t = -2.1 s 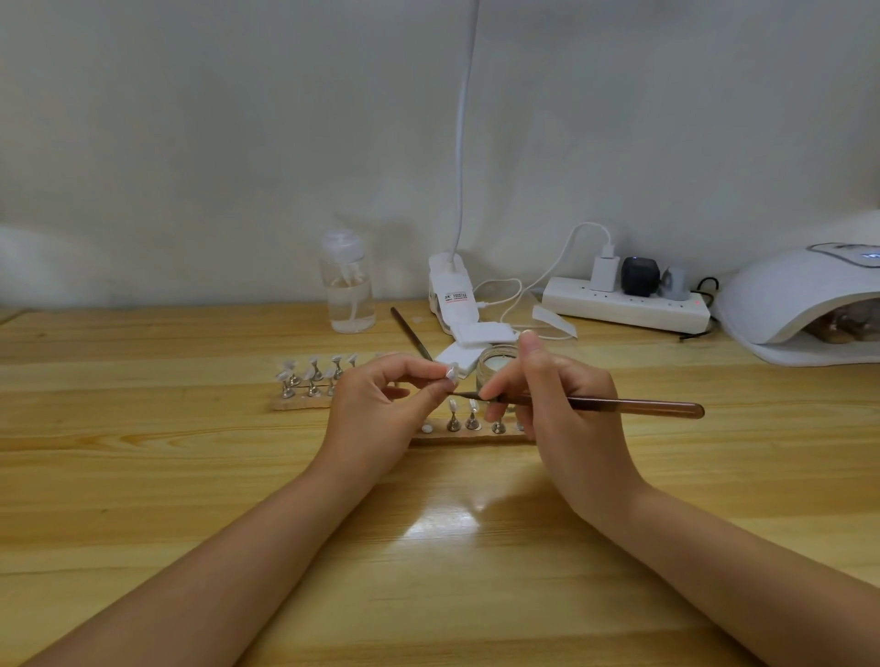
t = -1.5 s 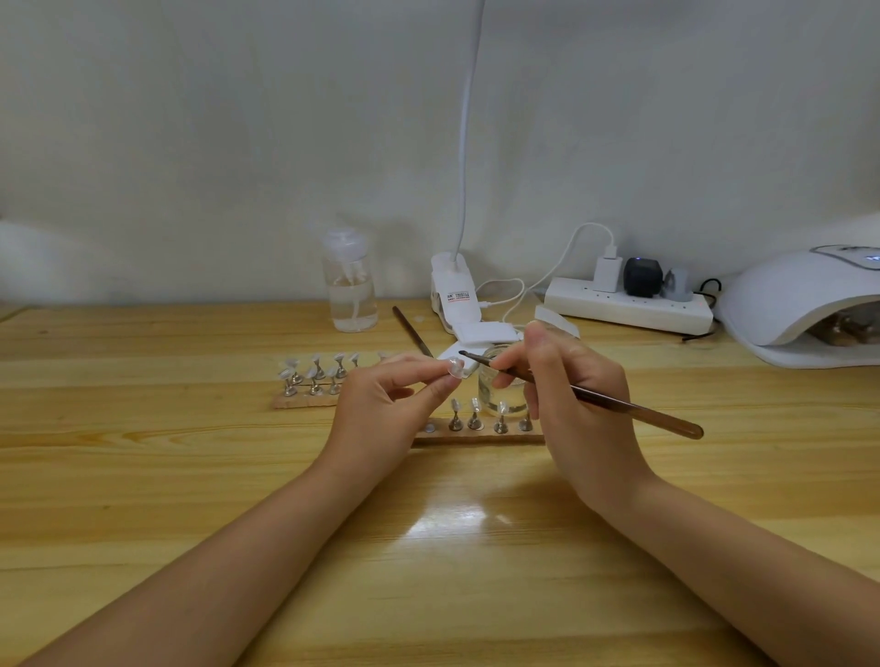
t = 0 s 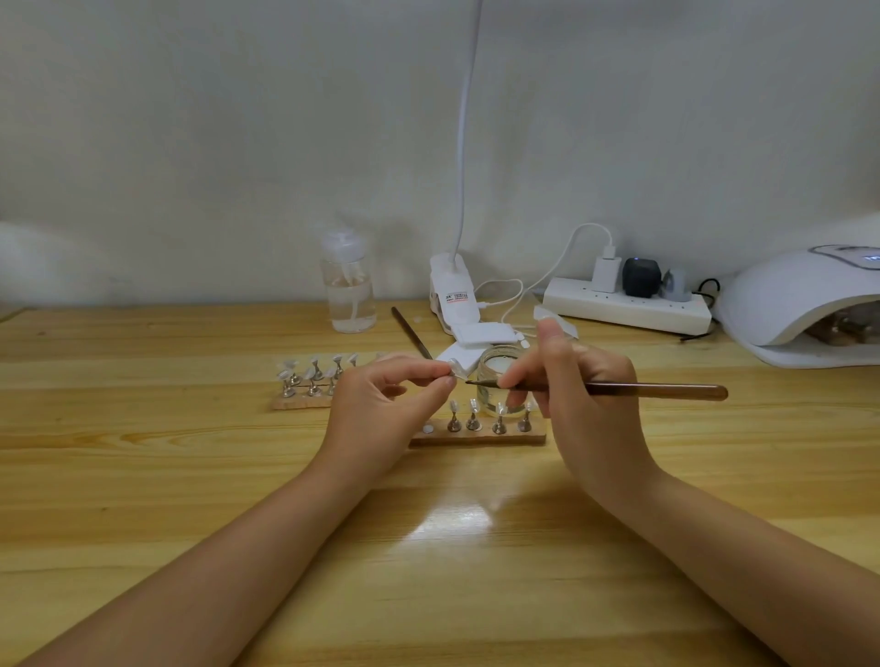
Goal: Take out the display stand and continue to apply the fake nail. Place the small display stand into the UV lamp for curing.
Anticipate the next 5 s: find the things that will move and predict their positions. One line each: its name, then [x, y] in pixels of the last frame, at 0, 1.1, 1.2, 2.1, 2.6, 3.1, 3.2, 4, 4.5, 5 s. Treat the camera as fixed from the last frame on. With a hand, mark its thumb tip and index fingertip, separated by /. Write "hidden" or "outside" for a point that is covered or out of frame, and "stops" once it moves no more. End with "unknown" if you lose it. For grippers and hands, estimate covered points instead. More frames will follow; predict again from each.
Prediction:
brown nail brush: [600, 389] [596, 380] [584, 385] [603, 381] [630, 358] [582, 404] [580, 407] [562, 421] stops
wooden nail display stand: [477, 435] [477, 435] [477, 435] [477, 435] [477, 435] [477, 435] [477, 435] [474, 430] [487, 424] [546, 356]
metal peg with fake nail: [455, 373] [454, 376] [454, 376] [447, 367] [430, 396] [428, 413] [425, 414] [423, 410] [435, 400] [491, 337]
left hand: [453, 378]/[460, 366] [455, 381]/[462, 371] [456, 380]/[464, 373] [448, 372]/[453, 360] [440, 402]/[440, 396] [440, 418]/[439, 416] [437, 423]/[437, 415] [436, 434]/[439, 383] [445, 427]/[441, 375] [509, 360]/[495, 306]
right hand: [535, 318]/[497, 378] [532, 313]/[495, 376] [516, 318]/[482, 366] [543, 319]/[501, 375] [559, 317]/[556, 314] [553, 386]/[530, 359] [552, 380]/[527, 354] [563, 382]/[530, 376] [530, 439]/[520, 410] [593, 372]/[585, 360]

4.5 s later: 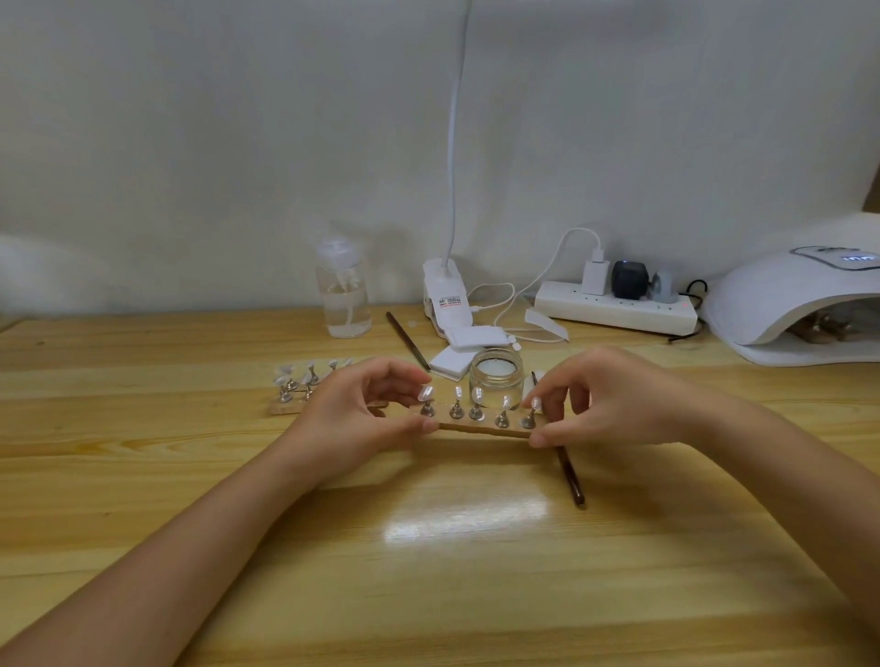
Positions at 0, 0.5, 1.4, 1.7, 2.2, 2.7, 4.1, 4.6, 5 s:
wooden nail display stand: [477, 425] [528, 360] [831, 352] [869, 366] [853, 364] [826, 333] stops
metal peg with fake nail: [428, 403] [479, 341] [778, 334] [814, 345] hidden hidden hidden hidden hidden
left hand: [437, 428]/[432, 379] [496, 364]/[482, 312] [759, 287]/[751, 259] [793, 303]/[815, 286] [870, 348]/outside [842, 355]/[877, 327] [837, 362]/[850, 329] stops
right hand: [519, 439]/[510, 412] [578, 374]/[571, 362] outside outside [863, 366]/[876, 361] [814, 335]/[846, 347] outside outside outside

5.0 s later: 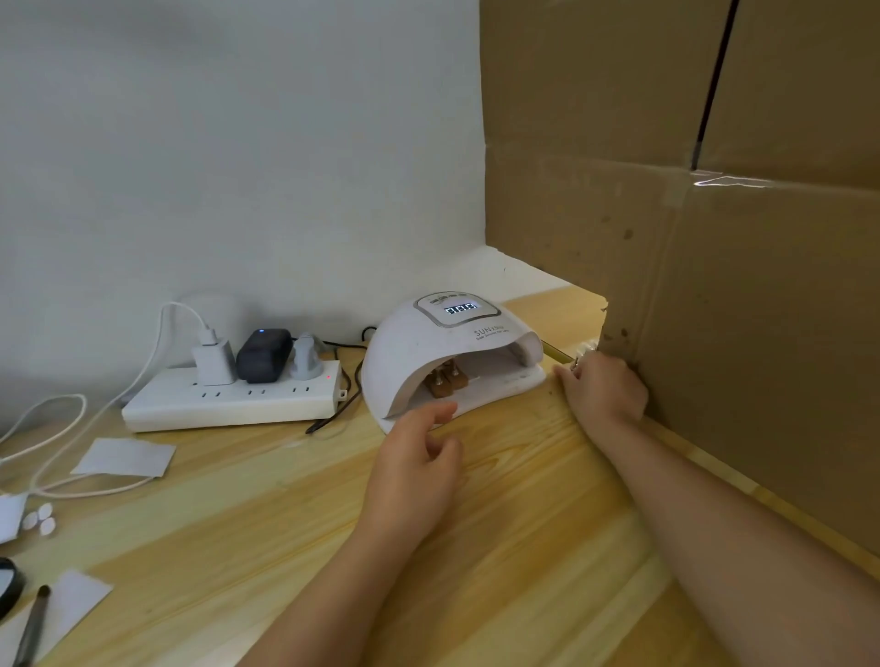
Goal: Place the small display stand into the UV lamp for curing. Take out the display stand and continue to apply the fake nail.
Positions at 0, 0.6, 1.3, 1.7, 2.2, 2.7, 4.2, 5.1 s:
brown nail brush: [30, 633] [30, 633] [30, 633] [30, 633] [30, 633] [30, 633] [30, 633] outside
left hand: [448, 427]/[457, 389] [446, 429]/[452, 386] [440, 428]/[451, 388] [413, 419]/[435, 395] [389, 403]/[399, 437] [0, 228]/[38, 273] unknown
right hand: [557, 360]/[574, 379] [563, 303]/[538, 284] [462, 290]/[430, 297] [460, 287]/[426, 290] [401, 272]/[369, 264] [148, 323]/[93, 358] unknown

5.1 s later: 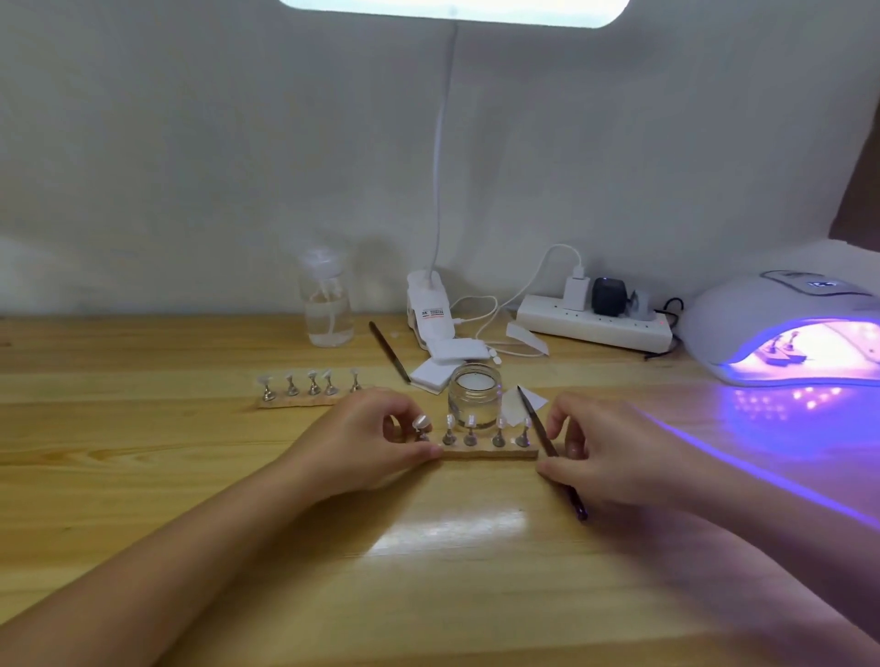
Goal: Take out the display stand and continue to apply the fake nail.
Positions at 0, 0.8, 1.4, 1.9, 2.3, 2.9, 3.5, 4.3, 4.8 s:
brown nail brush: [551, 452] [575, 363] [549, 310] [517, 325] [548, 316] [582, 315] [579, 306] [544, 420] [548, 424]
metal peg with fake nail: [421, 428] [423, 421] [422, 421] [424, 423] [427, 424] [420, 406] [427, 401] stops
left hand: [448, 445]/[435, 436] [437, 439]/[440, 424] [431, 433]/[433, 428] [429, 436]/[432, 434] [431, 433]/[434, 435] [427, 413]/[428, 410] [427, 413]/[437, 397] [425, 414]/[438, 399] [426, 416]/[440, 404]
right hand: [528, 460]/[546, 443] [583, 354]/[541, 348] [519, 254]/[504, 319] [461, 327]/[496, 355] [500, 291]/[532, 329] [543, 300]/[562, 320] [542, 283]/[554, 308] [487, 359]/[453, 398] [498, 368]/[458, 406]

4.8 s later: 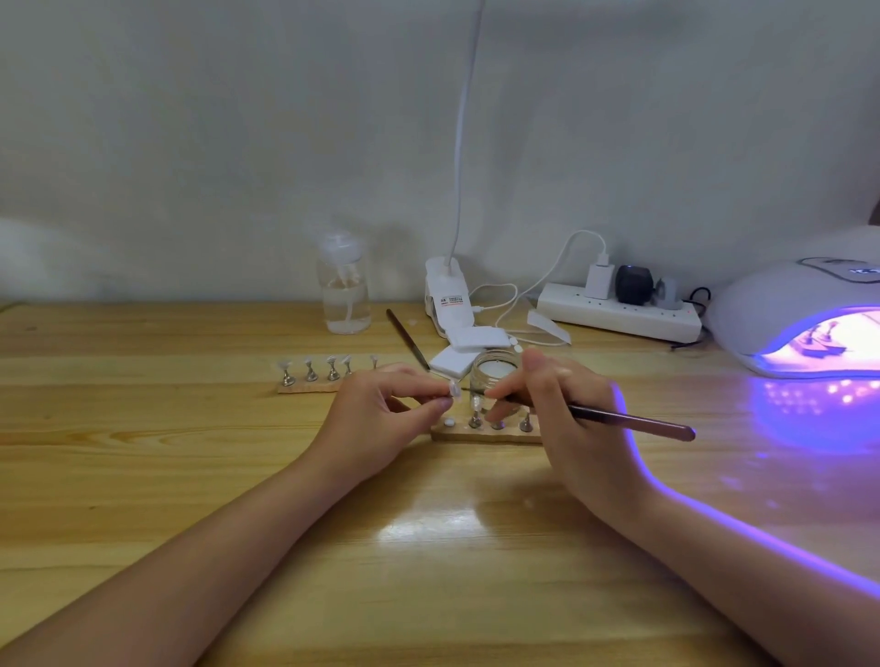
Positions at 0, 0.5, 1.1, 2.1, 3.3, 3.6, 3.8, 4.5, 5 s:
brown nail brush: [577, 411] [567, 414] [576, 421] [557, 416] [559, 421] [572, 424] [559, 422] stops
right hand: [529, 350]/[485, 390] [517, 352]/[478, 387] [520, 362]/[480, 408] [505, 356]/[470, 393] [507, 360]/[473, 396] [520, 357]/[476, 401] [503, 360]/[467, 403] [500, 352]/[472, 395] [521, 352]/[475, 397]

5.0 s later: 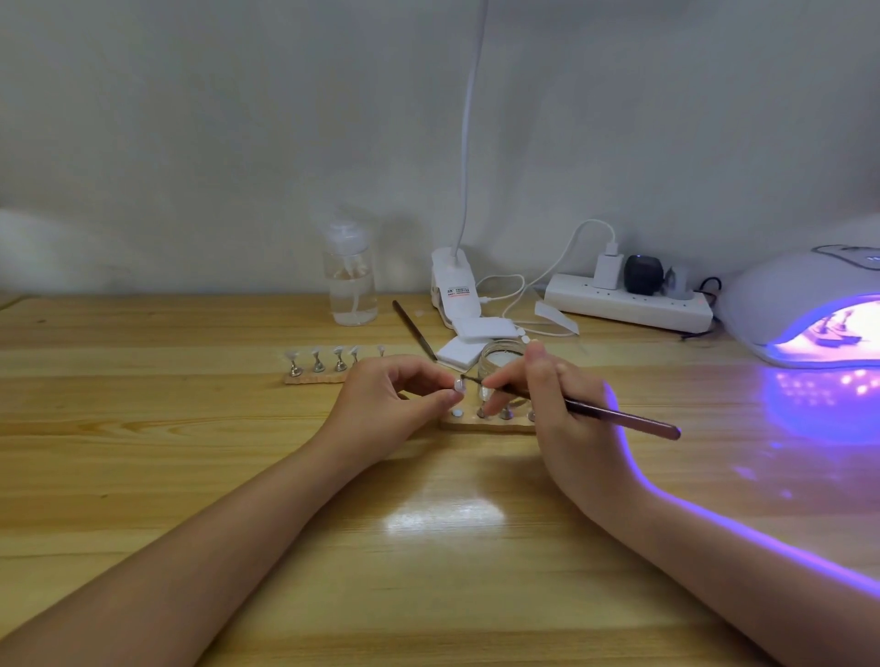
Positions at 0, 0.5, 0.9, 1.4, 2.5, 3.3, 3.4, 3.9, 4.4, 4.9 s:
brown nail brush: [572, 406] [579, 409] [577, 410] [583, 411] [582, 405] [585, 411] [581, 408] [608, 402] [612, 389] [610, 313]
left hand: [465, 393]/[465, 389] [467, 396]/[465, 390] [465, 398]/[466, 392] [467, 395]/[468, 389] [461, 390]/[471, 379] [461, 393]/[476, 381] [462, 393]/[478, 383] [459, 394]/[471, 388] [471, 411]/[474, 397] [494, 406]/[491, 392]
right hand: [531, 341]/[484, 386] [525, 348]/[484, 401] [523, 350]/[482, 403] [526, 351]/[485, 400] [536, 345]/[489, 382] [529, 347]/[490, 402] [529, 345]/[489, 388] [561, 336]/[510, 380] [563, 325]/[519, 363] [552, 268]/[574, 321]

